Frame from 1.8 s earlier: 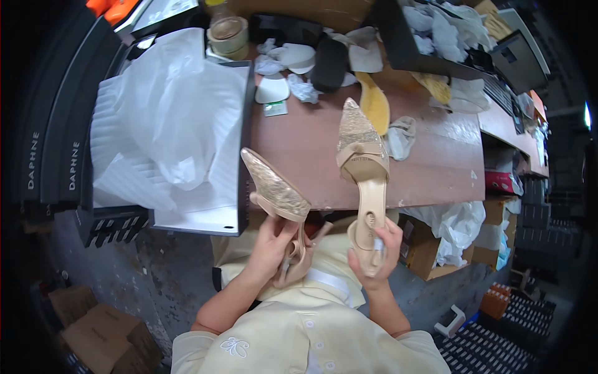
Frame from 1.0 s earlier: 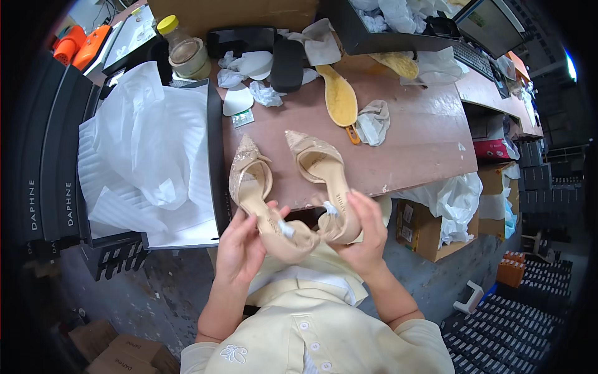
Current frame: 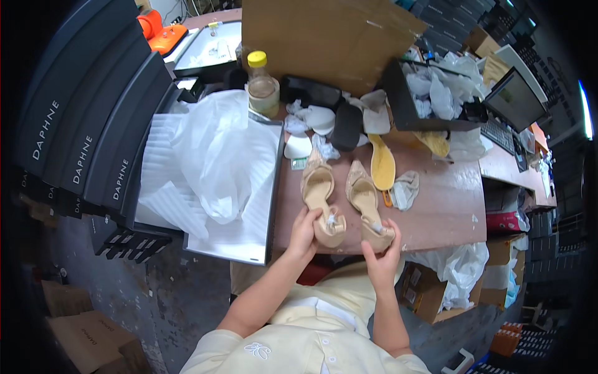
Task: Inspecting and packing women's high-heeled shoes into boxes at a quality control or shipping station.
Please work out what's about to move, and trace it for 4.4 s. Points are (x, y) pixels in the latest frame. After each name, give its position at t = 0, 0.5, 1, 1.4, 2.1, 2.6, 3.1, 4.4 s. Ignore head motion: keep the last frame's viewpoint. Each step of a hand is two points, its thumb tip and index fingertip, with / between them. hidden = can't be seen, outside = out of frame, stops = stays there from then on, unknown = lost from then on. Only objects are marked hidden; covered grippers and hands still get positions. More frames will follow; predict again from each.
white toe shaper insert: (298, 147) (298, 147) (302, 146) (315, 147) (317, 187) (319, 187) (313, 184) hidden
white toe shaper insert: (320, 119) (320, 119) (321, 108) (374, 143) (355, 194) (356, 194) hidden hidden
white toe shaper insert: hidden hidden hidden (352, 124) (352, 124) (351, 135) (358, 187) (359, 190)
black oval sponge pad: (347, 126) (347, 126) (347, 126) (347, 126) (347, 126) (347, 126) (346, 129) (368, 111)
left hand: (318, 209)/(321, 201) (314, 208)/(320, 181) (300, 164)/(297, 163) (296, 163)/(300, 158) (307, 201)/(310, 186) (303, 198)/(318, 166) (342, 128)/(326, 117) (313, 173)/(315, 155)
right hand: (364, 243)/(390, 220) (350, 159)/(352, 152) (326, 126)/(331, 124) (384, 157)/(385, 158) (364, 201)/(362, 192) (359, 145)/(354, 136) (365, 205)/(365, 198) (347, 132)/(345, 126)

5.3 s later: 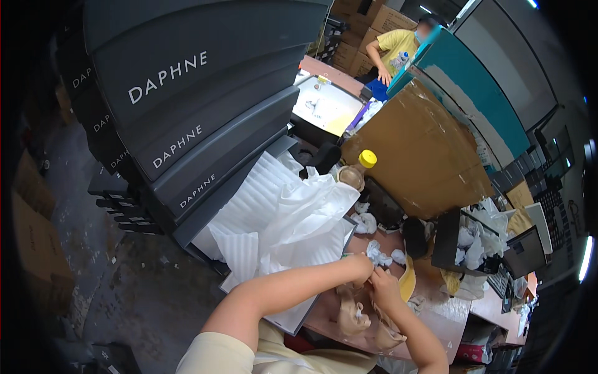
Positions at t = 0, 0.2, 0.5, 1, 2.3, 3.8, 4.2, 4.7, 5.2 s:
crumpled white tissue wad: (363, 224) (363, 224) (363, 224) (363, 224) (363, 224) (383, 251) (380, 268) (352, 284) (354, 282)
small white tissue ball: (398, 256) (398, 256) (398, 256) (398, 256) (398, 256) (382, 296) stops
left hand: (353, 285)/(358, 275) (354, 283)/(356, 274) (354, 281)/(356, 275) (351, 281)/(356, 276) (337, 275)/(361, 272) (372, 251)/(380, 237) (367, 280)/(369, 265) (345, 338)/(360, 312) (344, 333)/(351, 316)
right hand: (366, 283)/(368, 276) (383, 300)/(387, 286) (386, 309)/(393, 296) (385, 302)/(391, 289) (380, 299)/(388, 284) (379, 301)/(387, 289) (379, 273)/(378, 273) (345, 294)/(351, 285) (344, 286)/(350, 274)

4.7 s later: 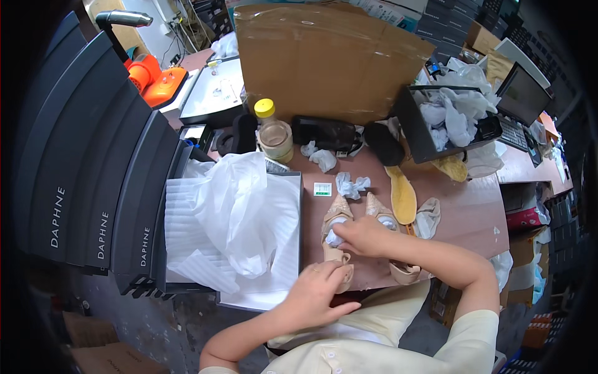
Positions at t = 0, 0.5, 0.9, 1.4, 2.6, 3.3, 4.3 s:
white ribbed foam sheet: (220, 238) (220, 238) (220, 238) (220, 238) (283, 223) (231, 242) (231, 242)
white fabric dust bag: (238, 210) (238, 210) (238, 210) (304, 152) (357, 178) (342, 185) (330, 237)
left hand: (352, 297)/(350, 264) (354, 288)/(349, 269) (352, 288)/(343, 257) (258, 283)/(247, 271) (285, 269)/(277, 244) (365, 260)/(359, 227) (277, 218)/(278, 185)
right hand: (341, 245)/(341, 233) (338, 235)/(336, 221) (314, 212)/(306, 179) (404, 126)/(397, 115) (400, 159)/(402, 137) (369, 185)/(372, 188) (421, 246)/(419, 233)

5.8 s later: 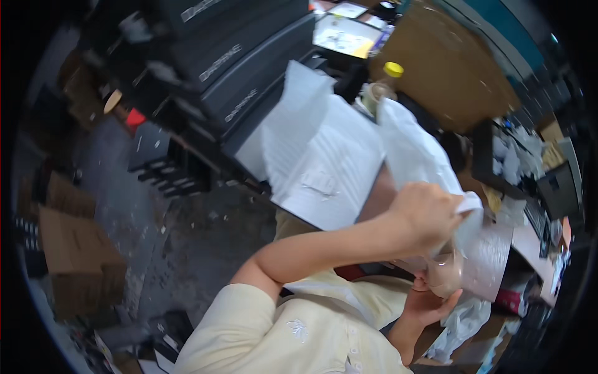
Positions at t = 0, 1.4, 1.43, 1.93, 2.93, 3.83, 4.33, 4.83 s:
dark shoe box base with white interior: (332, 168) (332, 168) (332, 168) (332, 168) (332, 168) (365, 185) stops
white ribbed foam sheet: (318, 154) (318, 154) (318, 154) (318, 154) (329, 153) (350, 179) (393, 192) (419, 201)
white fabric dust bag: (420, 164) (443, 139) (469, 160) (459, 249) (393, 151) (377, 196) hidden hidden
white fabric dust bag: (339, 82) (339, 82) (339, 82) (339, 82) (339, 82) (339, 82) (339, 82) (440, 95)
left hand: (455, 215)/(458, 195) (435, 228)/(440, 192) (442, 236)/(450, 195) (386, 245)/(411, 225) (313, 230)/(313, 207) (315, 210)/(325, 176) (363, 150)/(372, 131) (400, 131)/(409, 126)
right hand: (464, 291)/(454, 262) (474, 261)/(487, 233) (476, 257)/(489, 223) (434, 233)/(428, 217) (355, 169)/(352, 165) (344, 209)/(354, 187) (364, 244)/(379, 220) (435, 208)/(443, 196)

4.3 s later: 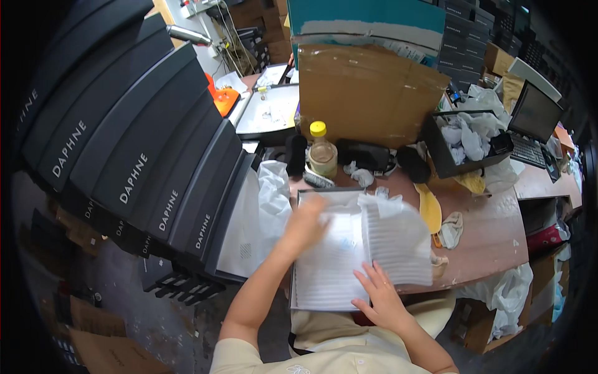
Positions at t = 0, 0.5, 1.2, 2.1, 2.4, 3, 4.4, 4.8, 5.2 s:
beige pointed high-heeled shoe: (437, 266) (437, 266) hidden (421, 304) (427, 318) (438, 284) hidden hidden hidden
white ribbed foam sheet: (360, 245) (370, 256) (370, 256) (370, 256) (370, 256) (370, 256) (370, 256) (350, 246) (316, 252)
white fabric dust bag: (273, 201) (340, 154) (334, 233) (360, 221) (383, 233) (433, 257) (442, 301) (512, 298) (364, 289)
left hand: (321, 218)/(321, 198) (325, 204)/(329, 198) (281, 206)/(277, 195) (399, 263)/(408, 253) (409, 283)/(414, 276) (407, 260)/(414, 249) (451, 300)/(460, 279) (378, 256)/(372, 236) (397, 237)/(396, 206)
right hand: (357, 298)/(361, 272) (399, 245)/(404, 228) (430, 271)/(432, 264) (445, 296)/(417, 290) (419, 335)/(417, 314) (422, 292)/(415, 272) (451, 296)/(461, 277) (537, 239)/(525, 221) (326, 228)/(319, 219)

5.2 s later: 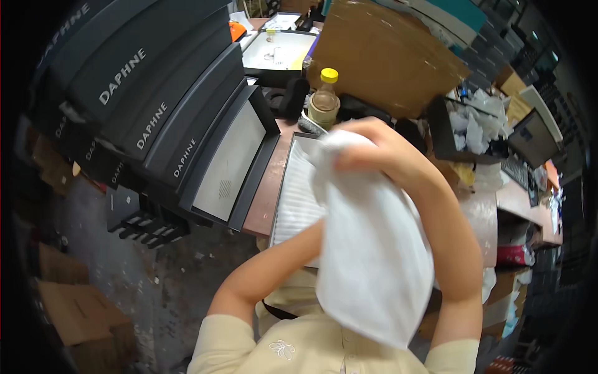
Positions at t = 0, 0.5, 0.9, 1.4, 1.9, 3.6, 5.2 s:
dark shoe box base with white interior: (306, 201) (306, 201) (306, 201) (306, 201) (306, 201) (400, 242) hidden
dark shoe box lid: (232, 159) (232, 159) (232, 159) (232, 159) (232, 159) (410, 239) hidden
white ribbed foam sheet: (304, 201) (368, 203) (353, 195) (317, 207) (322, 198) hidden hidden
white fabric dust bag: (369, 243) (329, 193) (328, 184) hidden hidden hidden hidden
left hand: (393, 201)/(397, 170) (311, 207)/(313, 190) (288, 166)/(291, 147) (294, 226)/(286, 195) (289, 219)/(284, 194) (346, 275)/(345, 243) unknown
right hand: (341, 168)/(328, 159) (303, 170)/(311, 150) (424, 151)/(423, 124) (292, 182)/(293, 156) (228, 138)/(233, 145) (423, 292)/(417, 278) (495, 108)/(401, 58)

